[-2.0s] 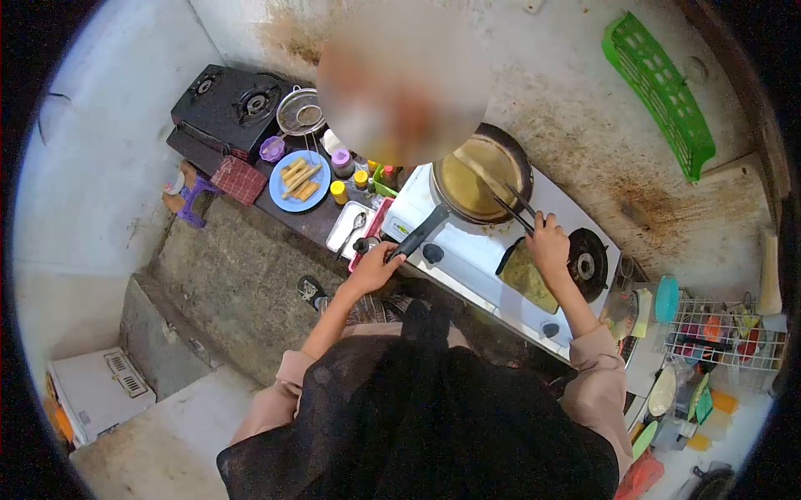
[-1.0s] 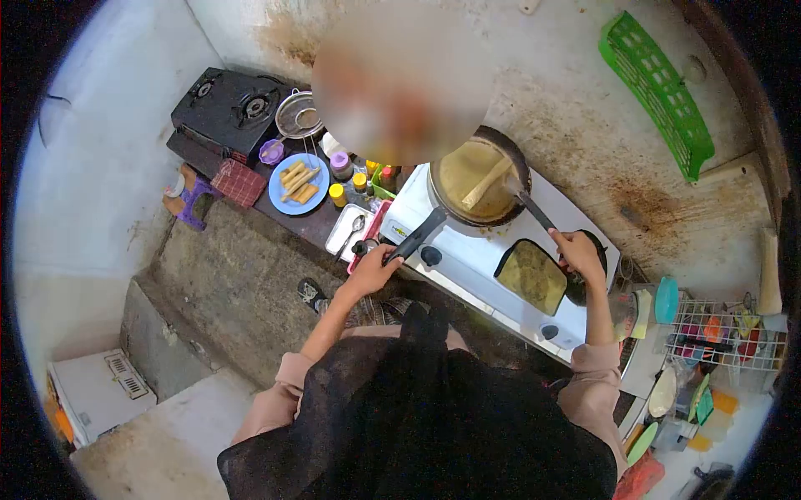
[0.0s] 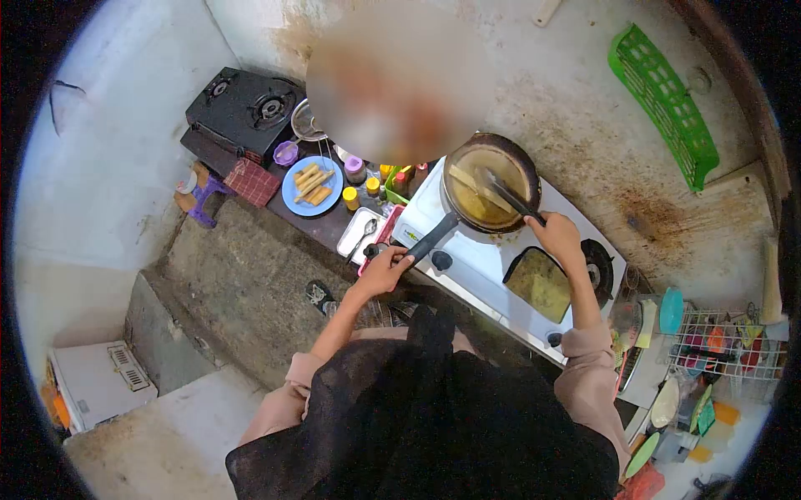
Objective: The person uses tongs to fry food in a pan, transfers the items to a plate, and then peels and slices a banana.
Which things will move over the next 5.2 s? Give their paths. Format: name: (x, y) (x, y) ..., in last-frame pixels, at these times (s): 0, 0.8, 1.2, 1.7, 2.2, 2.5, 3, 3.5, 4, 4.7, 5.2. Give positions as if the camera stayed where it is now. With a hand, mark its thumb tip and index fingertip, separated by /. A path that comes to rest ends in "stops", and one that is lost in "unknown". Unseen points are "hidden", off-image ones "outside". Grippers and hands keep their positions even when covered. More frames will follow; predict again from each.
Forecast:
black and steel tongs: (513, 200) (538, 205) (515, 203) (492, 211) (493, 206) (484, 213) (496, 213) (474, 203) (485, 202) (507, 306) (424, 461)
left hand: (411, 259)/(405, 255) (306, 349)/(303, 356) (288, 310)/(289, 319) (245, 296)/(246, 295) (245, 292)/(240, 286) (260, 296)/(259, 292) (279, 330)/(276, 326) (277, 332)/(273, 329) (270, 336)/(269, 335) (293, 350)/(289, 348) (308, 351)/(307, 346)
right hand: (528, 220)/(542, 226) (539, 231)/(557, 224) (511, 227)/(530, 236) (479, 237)/(502, 248) (476, 237)/(501, 247) (475, 240)/(497, 252) (480, 232)/(502, 242) (465, 233)/(487, 241) (461, 227)/(484, 236) (480, 327)/(462, 334) (424, 456)/(409, 456)

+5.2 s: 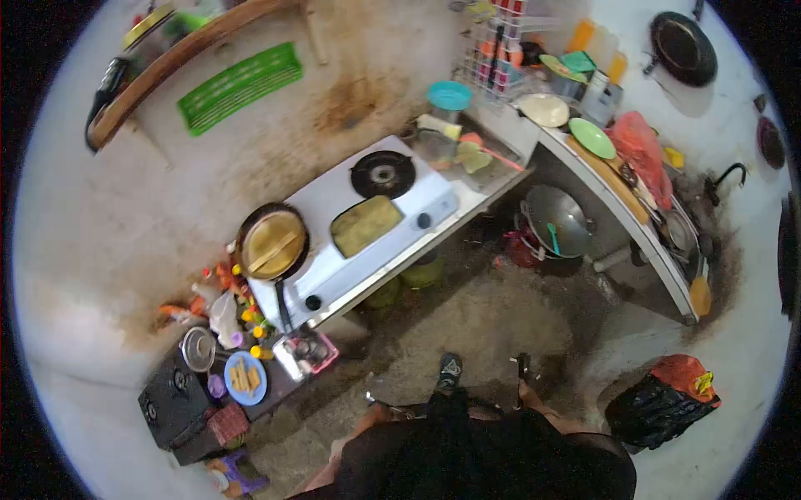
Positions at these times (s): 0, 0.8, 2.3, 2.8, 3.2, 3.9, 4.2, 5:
black and steel tongs: (522, 375) (512, 173) (478, 154) stops
long spring roll: hidden hidden (642, 184) (642, 184) (642, 184) (642, 184) (642, 182) (647, 167)
left hand: (362, 441)/(359, 441) (429, 318)/(430, 315) (503, 234)/(500, 238) (576, 169)/(572, 175) (593, 150)/(590, 156) (617, 155)/(615, 160) stops
right hand: (516, 374)/(514, 388) (516, 185)/(531, 185) (551, 235)/(551, 242) (581, 174)/(580, 177) (616, 155)/(615, 156) (644, 188)/(646, 186) (645, 184)/(649, 183) (649, 172)/(653, 171)

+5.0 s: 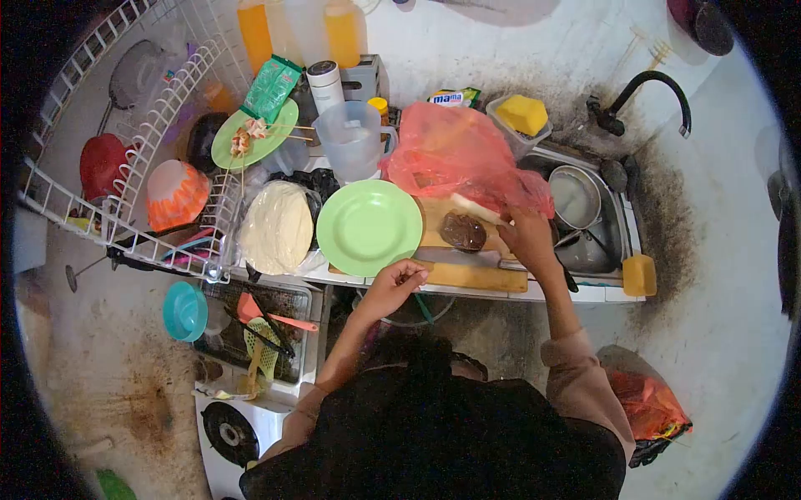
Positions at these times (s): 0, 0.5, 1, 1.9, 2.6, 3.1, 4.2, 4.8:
long spring roll: (493, 217) (427, 255) (332, 353) outside outside outside outside outside
left hand: (425, 276)/(425, 274) (423, 264)/(425, 260) (332, 362)/(333, 355) outside outside outside outside outside
right hand: (501, 227)/(508, 217) (433, 265)/(429, 257) (339, 360)/(340, 351) outside outside outside outside outside

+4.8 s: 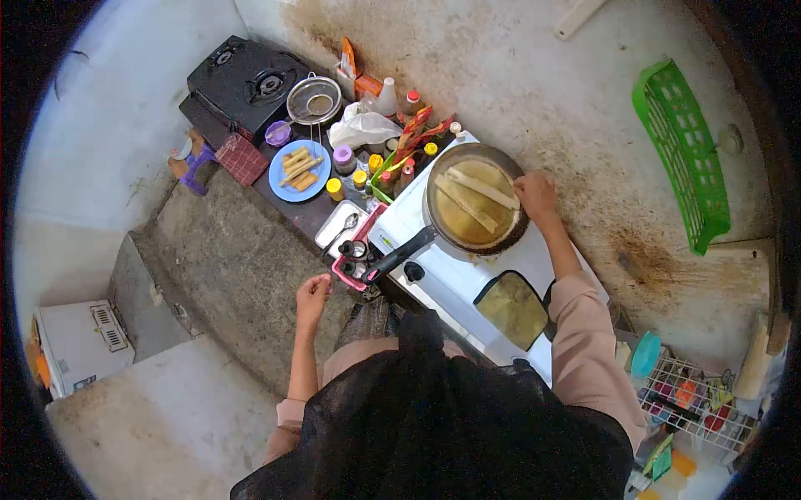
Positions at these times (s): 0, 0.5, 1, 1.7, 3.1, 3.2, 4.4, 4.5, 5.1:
black and steel tongs: (588, 389) (588, 389) (588, 389) (592, 389) (538, 227) (546, 225) (548, 221) stops
left hand: (326, 277)/(328, 277) (353, 305)/(344, 308) (470, 357)/(457, 352) (481, 418)/(473, 413) (369, 302)/(370, 297) (364, 294)/(364, 290) (371, 301)/(370, 299) stops
right hand: (516, 190)/(516, 188) (518, 219)/(520, 218) (542, 400)/(543, 398) (582, 390)/(590, 398) (562, 243)/(565, 254) (573, 242)/(576, 257) (577, 238)/(575, 247) (575, 242)/(571, 243) (575, 244)/(583, 227)

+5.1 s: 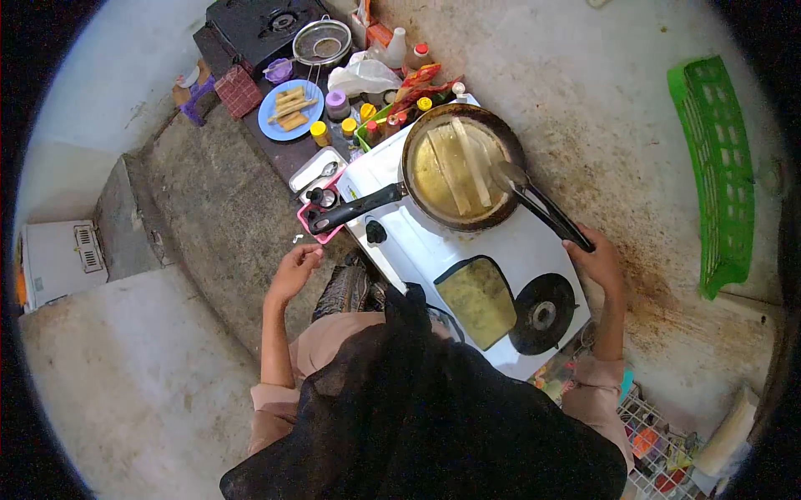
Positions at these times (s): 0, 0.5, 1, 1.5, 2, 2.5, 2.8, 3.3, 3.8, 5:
black and steel tongs: (546, 210) (527, 205) (519, 208) (518, 217) (525, 212) (521, 219) (529, 222) (539, 219) (536, 215) (528, 229)
left hand: (318, 253)/(320, 249) (314, 255)/(316, 250) (314, 255)/(316, 251) (315, 255)/(318, 251) (312, 252)/(313, 248) (306, 241)/(306, 234) (300, 238)/(303, 232) (300, 234)/(303, 228) (301, 235)/(303, 230) (302, 216)/(305, 209)
right hand: (565, 244)/(579, 226) (543, 240)/(560, 221) (537, 245)/(553, 223) (542, 258)/(547, 243) (553, 245)/(554, 241) (534, 260)/(555, 234) (542, 260)/(559, 242) (569, 244)/(569, 255) (567, 243)/(567, 232) (543, 272)/(560, 244)

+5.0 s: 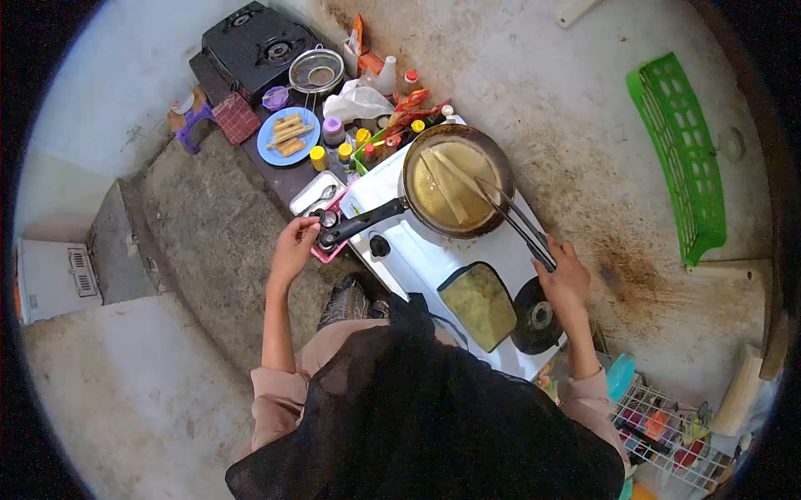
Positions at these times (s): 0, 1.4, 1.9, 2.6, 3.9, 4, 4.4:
black and steel tongs: (521, 226) (505, 214) (510, 210) (511, 207) (482, 237) (478, 235) (478, 222)
long spring roll: (466, 177) (462, 182) (461, 180) (466, 178) (450, 182) stops
left hand: (316, 227)/(317, 222) (334, 223)/(332, 217) (330, 227)/(330, 220) (329, 225)/(329, 218) (325, 232)/(324, 224) stops
right hand: (539, 263)/(550, 236) (522, 250)/(535, 221) (528, 245)/(538, 227) (521, 242)/(534, 227) (493, 273)/(513, 248) (491, 269)/(509, 245) (511, 254)/(509, 252)

